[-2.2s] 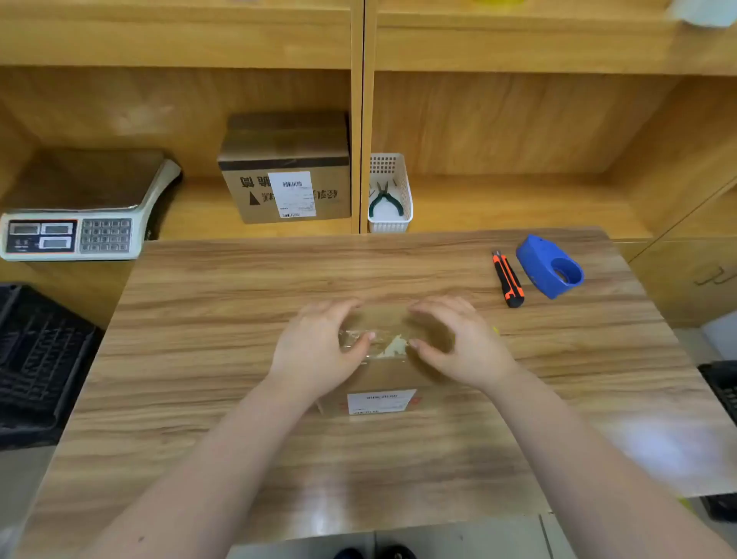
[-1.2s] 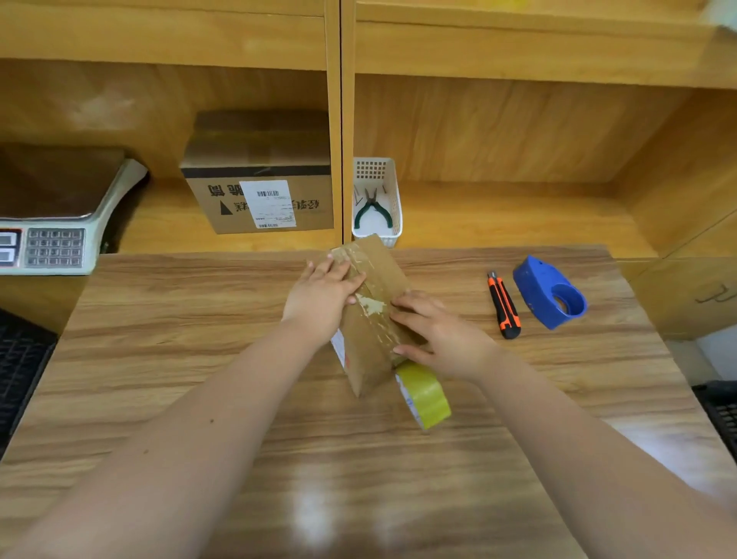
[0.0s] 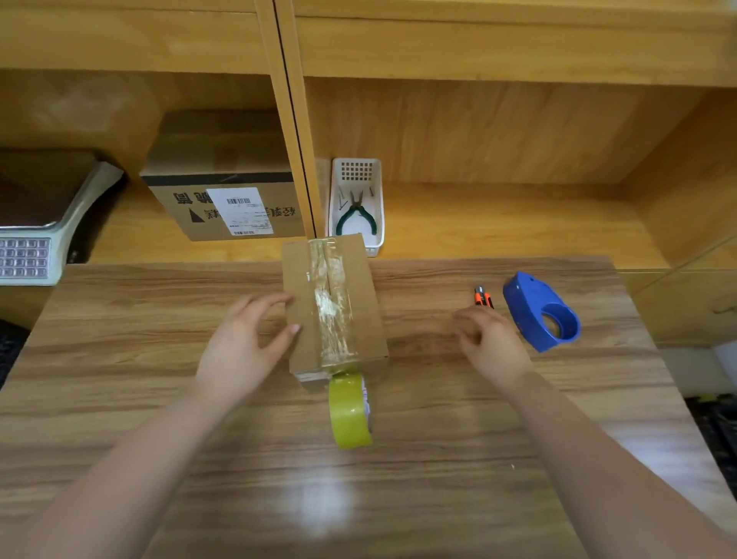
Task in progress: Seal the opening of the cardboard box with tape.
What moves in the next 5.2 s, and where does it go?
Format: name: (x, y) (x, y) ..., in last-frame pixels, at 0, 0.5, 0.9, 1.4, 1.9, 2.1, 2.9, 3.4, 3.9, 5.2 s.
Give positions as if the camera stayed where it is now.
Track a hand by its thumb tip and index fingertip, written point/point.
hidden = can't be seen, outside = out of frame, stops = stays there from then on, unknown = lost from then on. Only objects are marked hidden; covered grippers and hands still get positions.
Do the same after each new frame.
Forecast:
yellow tape roll: (350, 409) (350, 409) (350, 409) (338, 445) (344, 452) (343, 456) (340, 467) (344, 472) (350, 474) (339, 480)
orange and black utility knife: (485, 305) (488, 319) (485, 325) (446, 331) (431, 375) (425, 390) (412, 402) (405, 407) (408, 403) (434, 441)
left hand: (297, 327)/(292, 296) (297, 380)/(301, 388) (350, 401)/(350, 406) (345, 419)/(339, 420) (349, 433)/(344, 427) (348, 443)/(346, 429) (344, 448)/(344, 437) (346, 452)/(347, 440) (352, 453)/(350, 445) (345, 488)/(337, 469)
right hand: (458, 334)/(454, 313) (481, 340)/(509, 332) (474, 335)/(482, 335) (463, 377)/(441, 352) (448, 396)/(444, 398) (431, 410)/(450, 410) (422, 416)/(422, 414) (410, 421)/(419, 410) (417, 417)/(420, 400) (443, 450)/(449, 449)

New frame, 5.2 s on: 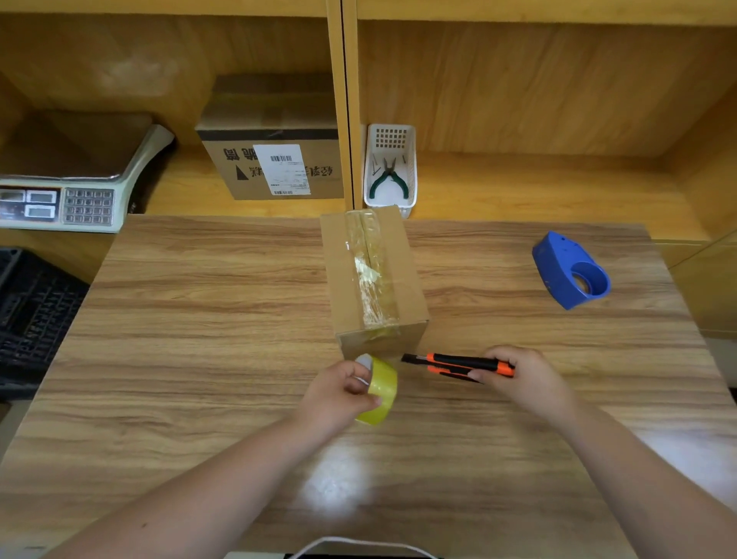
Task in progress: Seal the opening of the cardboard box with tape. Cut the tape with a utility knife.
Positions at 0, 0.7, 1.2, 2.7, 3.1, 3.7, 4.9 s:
yellow tape roll: (375, 390) (344, 388) (346, 388) (340, 390) stops
orange and black utility knife: (463, 365) (433, 398) (431, 399) (415, 405) stops
left hand: (379, 402)/(372, 385) (347, 412)/(360, 396) (356, 388)/(353, 373) (368, 319)/(371, 268) (369, 318)/(373, 266) (372, 321)/(374, 264) (326, 338)/(349, 315)
right hand: (471, 375)/(477, 375) (444, 405)/(449, 401) (447, 406)/(456, 393) (377, 322)/(388, 291) (382, 325)/(389, 292) (370, 328)/(378, 283) (395, 343)/(387, 323)

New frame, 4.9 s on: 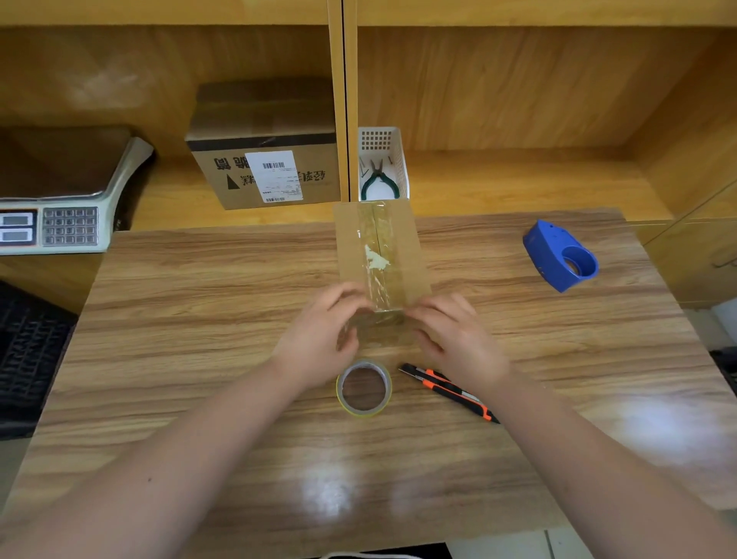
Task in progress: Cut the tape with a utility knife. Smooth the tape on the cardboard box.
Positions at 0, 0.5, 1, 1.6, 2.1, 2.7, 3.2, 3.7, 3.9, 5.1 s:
yellow tape roll: (364, 388) (370, 385) (363, 376) (385, 386) (398, 377) (412, 291) (444, 178) (438, 92) (433, 123) (386, 50)
left hand: (351, 336)/(372, 311) (365, 391)/(378, 385) (388, 397)/(378, 372) (389, 392)/(377, 367) (407, 383)/(394, 341) (443, 329)/(409, 248) (475, 210)/(444, 122) (505, 26)/(426, 82) (491, 37)/(434, 122) outside
right hand: (417, 335)/(408, 316) (387, 410)/(394, 372) (385, 397)/(383, 373) (399, 381)/(397, 377) (412, 351)/(408, 357) (427, 244)/(424, 252) (475, 99)/(468, 103) outside outside outside

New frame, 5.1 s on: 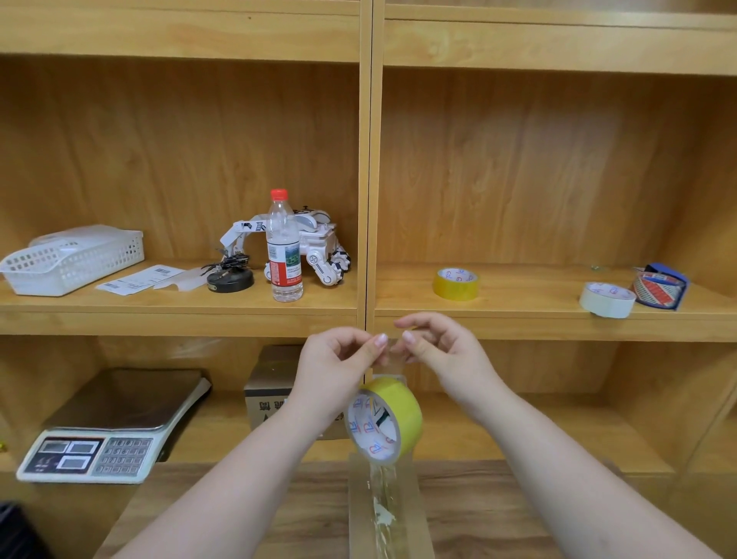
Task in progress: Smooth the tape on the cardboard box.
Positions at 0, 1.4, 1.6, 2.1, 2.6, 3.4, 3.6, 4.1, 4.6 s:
yellow tape roll: (383, 420) (400, 434) (400, 428) (396, 432) (400, 427) (403, 422) (401, 413) (412, 417) (396, 406)
left hand: (384, 337)/(387, 354) (389, 348)/(398, 368) (386, 348)/(397, 369) (389, 347)/(394, 371) (394, 351)/(391, 343) (372, 330)/(385, 338) (391, 360)/(386, 366) (414, 400)/(392, 367) (398, 412)/(386, 365)
right hand: (403, 336)/(397, 325) (413, 357)/(409, 352) (410, 358)/(407, 360) (408, 354)/(406, 359) (405, 347)/(403, 353) (404, 341)/(405, 349) (405, 340)/(405, 347) (423, 341)/(425, 350) (408, 366)/(415, 375)

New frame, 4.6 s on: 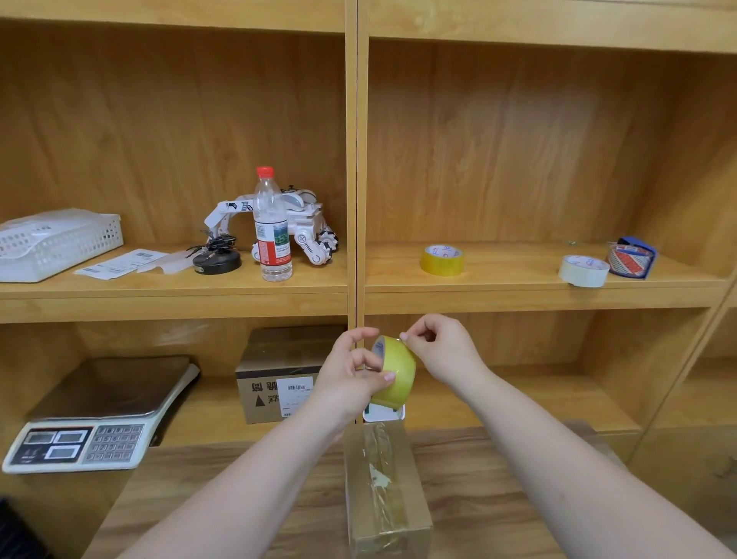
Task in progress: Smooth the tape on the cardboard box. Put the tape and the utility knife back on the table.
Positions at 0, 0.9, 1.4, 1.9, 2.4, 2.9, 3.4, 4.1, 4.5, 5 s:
yellow tape roll: (391, 371) (427, 379) (533, 414) (584, 429) (597, 454) (593, 474) (598, 467) stops
left hand: (394, 377)/(381, 334) (429, 388)/(434, 357) (546, 427)/(531, 380) (608, 447)/(580, 396) (624, 471)/(601, 416) (599, 481)/(594, 434) (596, 466)/(589, 436) (527, 506)/(522, 471) outside/(480, 549) outside
right hand: (402, 334)/(409, 342) (428, 400)/(427, 348) (548, 434)/(547, 384) (600, 445)/(601, 404) (602, 464)/(614, 434) (594, 482)/(611, 454) (605, 475)/(615, 441) (543, 518)/(546, 481) outside/(495, 548) outside

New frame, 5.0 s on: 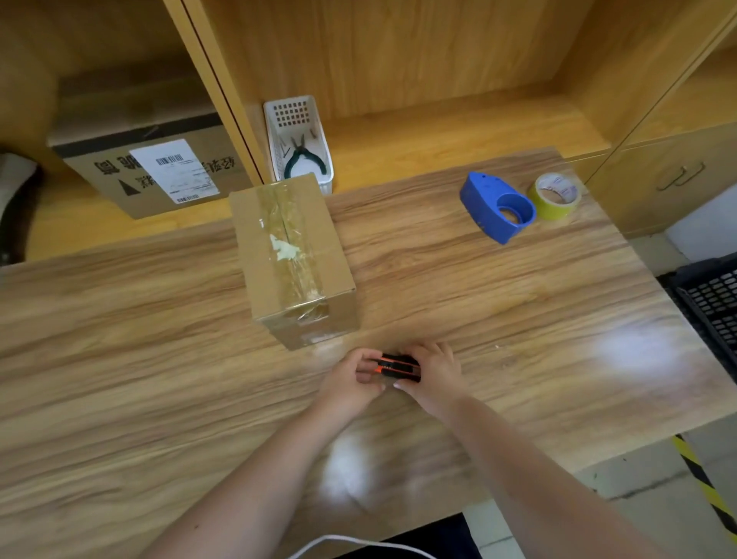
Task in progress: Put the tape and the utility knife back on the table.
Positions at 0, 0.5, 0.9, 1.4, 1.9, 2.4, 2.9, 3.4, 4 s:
orange and black utility knife: (394, 367) (398, 345) (439, 333) (455, 267) (454, 207) (463, 182) (479, 167) (462, 202) (452, 229)
left hand: (381, 389)/(380, 358) (395, 346)/(385, 348) (426, 306)/(428, 309) (445, 225)/(443, 223) (442, 141)/(441, 147) (457, 120)/(454, 124) (469, 124)/(464, 129) (453, 179)/(446, 178) (446, 212)/(436, 208)
right hand: (394, 382)/(401, 351) (400, 363)/(405, 341) (439, 322)/(441, 318) (452, 238)/(436, 267) (446, 204)/(430, 199) (448, 196)/(445, 178) (470, 201)/(494, 170) (461, 229)/(473, 210) (449, 250)/(459, 233)

